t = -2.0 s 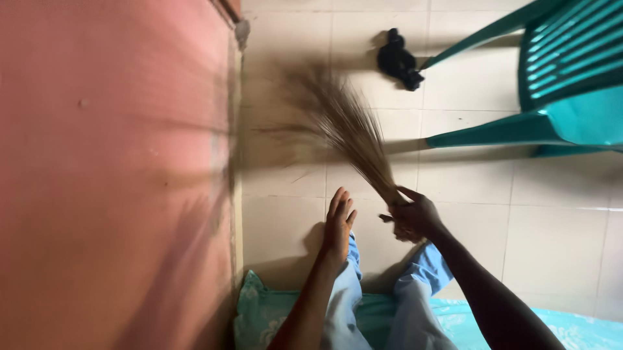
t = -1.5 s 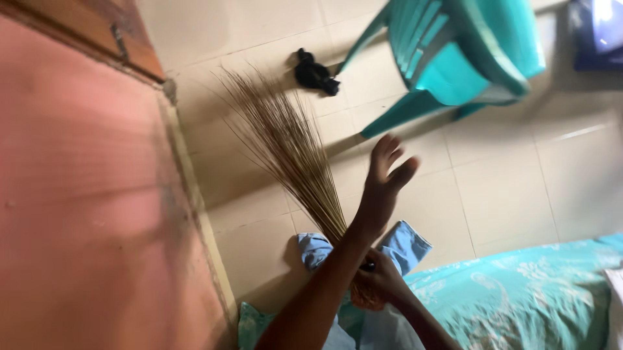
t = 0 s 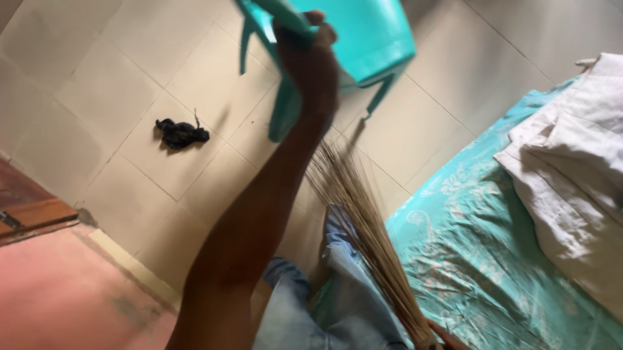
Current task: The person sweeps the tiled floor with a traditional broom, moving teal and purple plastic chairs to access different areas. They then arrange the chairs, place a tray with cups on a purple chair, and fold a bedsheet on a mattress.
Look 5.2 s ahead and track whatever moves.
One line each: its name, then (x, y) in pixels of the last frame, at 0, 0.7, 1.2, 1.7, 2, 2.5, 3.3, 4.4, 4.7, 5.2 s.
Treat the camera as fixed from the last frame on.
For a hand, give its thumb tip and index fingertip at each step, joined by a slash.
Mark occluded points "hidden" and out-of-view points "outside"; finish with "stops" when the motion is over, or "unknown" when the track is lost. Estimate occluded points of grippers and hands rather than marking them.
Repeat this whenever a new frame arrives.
straw hand broom: (375, 248) (406, 236) (402, 161) (290, 163) (259, 171) (299, 218) (201, 187) (135, 198) (138, 140) (176, 153)
teal plastic armchair: (341, 44) (491, 49) (413, 103) stops
left hand: (328, 32)/(312, 16) (560, 76)/(522, 45) (284, 223)/(282, 212) (242, 256)/(247, 247) (221, 263)/(228, 253) (196, 271)/(206, 262) (178, 279)/(186, 268) (152, 280)/(162, 269) (157, 275)/(168, 265) (165, 248)/(173, 239)
right hand: (429, 333)/(437, 304) (437, 332)/(435, 304) (413, 251)/(425, 219) (287, 199)/(300, 190) (265, 226)/(275, 206) (282, 254)/(278, 262) (210, 248)/(225, 221) (148, 259)/(162, 227) (141, 183)/(149, 152) (205, 182)/(202, 159)

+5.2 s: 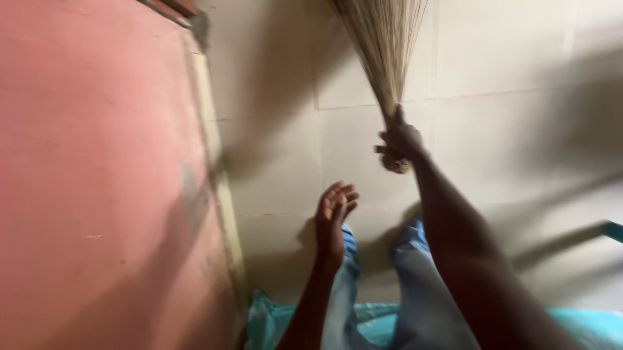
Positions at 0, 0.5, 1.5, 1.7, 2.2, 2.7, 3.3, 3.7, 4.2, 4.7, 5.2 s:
straw hand broom: (385, 68) (495, 89) (424, 145) (455, 107) (604, 213) (551, 111) (545, 62) (447, 20) outside outside outside
left hand: (344, 205)/(344, 191) (357, 203)/(367, 185) (385, 216)/(385, 204) (394, 217)/(392, 204) (434, 203)/(429, 189) (446, 188)/(438, 178) (397, 102)/(399, 103) (359, 59)/(365, 66) (376, 24)/(378, 36) outside/(437, 5) outside
right hand: (381, 130)/(400, 102) (427, 184)/(420, 176) (421, 224)/(421, 220) (475, 237)/(476, 204) (525, 258)/(515, 254) (562, 259)/(568, 221) (482, 138)/(490, 147) (484, 162)/(490, 139) outside (591, 49)/(581, 31) outside

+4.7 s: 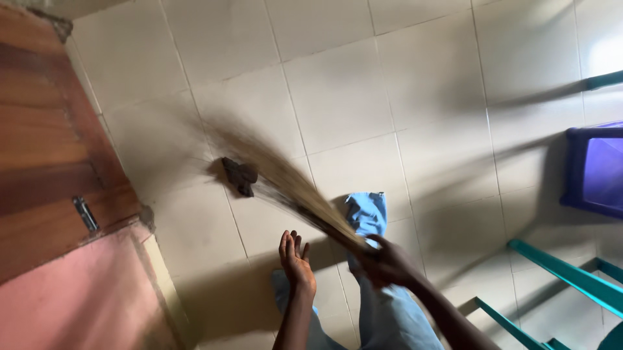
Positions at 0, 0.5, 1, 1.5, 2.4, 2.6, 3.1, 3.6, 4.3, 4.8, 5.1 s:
straw hand broom: (292, 194) (558, 61) (321, 133) (586, 52) (224, 52) (220, 21) outside (168, 55) (243, 255) (225, 196) (346, 264)
left hand: (287, 238)/(286, 232) (313, 192)/(317, 184) (329, 178)/(329, 171) (325, 138)/(331, 134) (217, 110)/(230, 106) (207, 120)/(218, 115) (235, 131)/(241, 128) (292, 144)/(291, 137) (377, 241)/(369, 228) (378, 250)/(368, 231) (387, 255)/(384, 241)
right hand: (370, 257)/(370, 236) (528, 131)/(522, 134) (372, 208)/(374, 192) (537, 154)/(527, 153) (283, 139)/(288, 123) (305, 110)/(309, 101) (271, 49)/(259, 39) (318, 67)/(309, 73) (289, 208)/(295, 206) (319, 166)/(309, 165) (381, 142)/(377, 142)

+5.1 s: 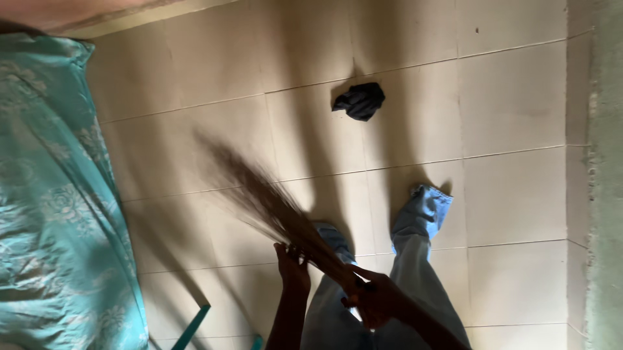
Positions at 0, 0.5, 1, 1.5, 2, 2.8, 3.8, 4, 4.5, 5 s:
straw hand broom: (282, 219) (429, 131) (444, 99) (434, 53) (428, 143) (522, 127) (527, 56) stops
crumpled black cloth: (360, 101) (397, 63) outside stops
left hand: (277, 247)/(285, 241) (341, 236)/(352, 231) (379, 216)/(388, 213) (376, 212)/(385, 209) (384, 208)/(392, 205) (385, 193)/(392, 188) (291, 223)/(307, 195) (239, 265)/(259, 229) outside outside
right hand: (389, 256)/(387, 250) (477, 189)/(474, 178) (472, 215)/(463, 209) (452, 103)/(440, 112) (493, 217)/(488, 198) (584, 205)/(564, 194) (413, 186)/(411, 157) (354, 249)/(349, 216) outside/(157, 346) outside

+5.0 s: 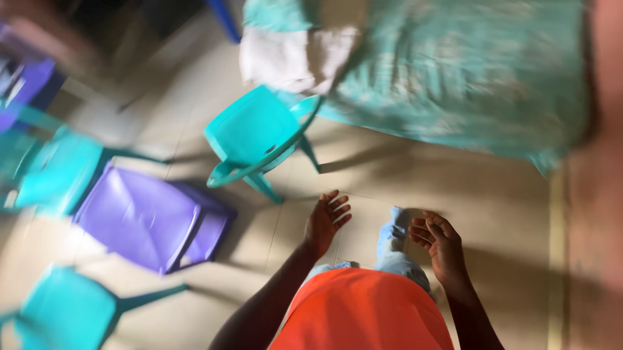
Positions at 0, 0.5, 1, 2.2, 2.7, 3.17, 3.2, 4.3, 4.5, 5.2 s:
teal plastic armchair: (261, 136) (261, 136) (262, 138) (313, 288) (335, 301) (337, 307) (337, 308) (351, 320) stops
left hand: (322, 196)/(338, 193) (274, 201)/(277, 193) (251, 169)/(251, 175) outside outside outside outside outside (467, 343)/(451, 325) (417, 229)/(404, 215)
right hand: (431, 220)/(424, 214) (363, 151)/(358, 154) (301, 128)/(300, 135) (408, 301)/(403, 292) (427, 317)/(418, 319) (426, 299)/(416, 300) (427, 301)/(417, 302) (495, 285)/(477, 287) (487, 237)/(468, 241) (436, 138)/(419, 149)

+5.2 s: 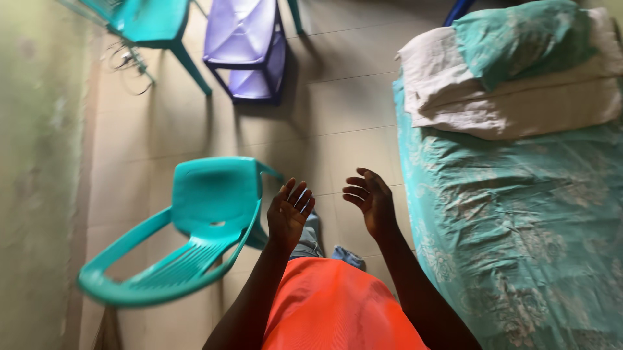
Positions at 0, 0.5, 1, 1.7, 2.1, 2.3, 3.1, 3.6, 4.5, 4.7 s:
teal plastic armchair: (214, 214) (214, 214) (214, 214) (214, 214) (214, 214) (214, 214) (214, 214) (214, 214) (238, 208) (234, 202)
purple plastic stool: (243, 34) (243, 34) (243, 34) (243, 34) (243, 34) (243, 34) (236, 69) (231, 70) stops
left hand: (282, 191)/(293, 181) (275, 96)/(288, 91) (232, 53)/(241, 49) (240, 40)/(242, 40) (252, 69)/(256, 73) (253, 84)/(253, 93) (251, 122)/(247, 126) (248, 188)/(243, 194) (289, 208)/(287, 216) (272, 170)/(267, 177)
right hand: (370, 175)/(359, 170) (334, 75)/(326, 79) (297, 26)/(291, 33) outside (279, 9)/(279, 15) (282, 25)/(285, 26) (277, 75)/(280, 66) (261, 118)/(259, 119) (275, 163)/(261, 156) (263, 149)/(254, 143)

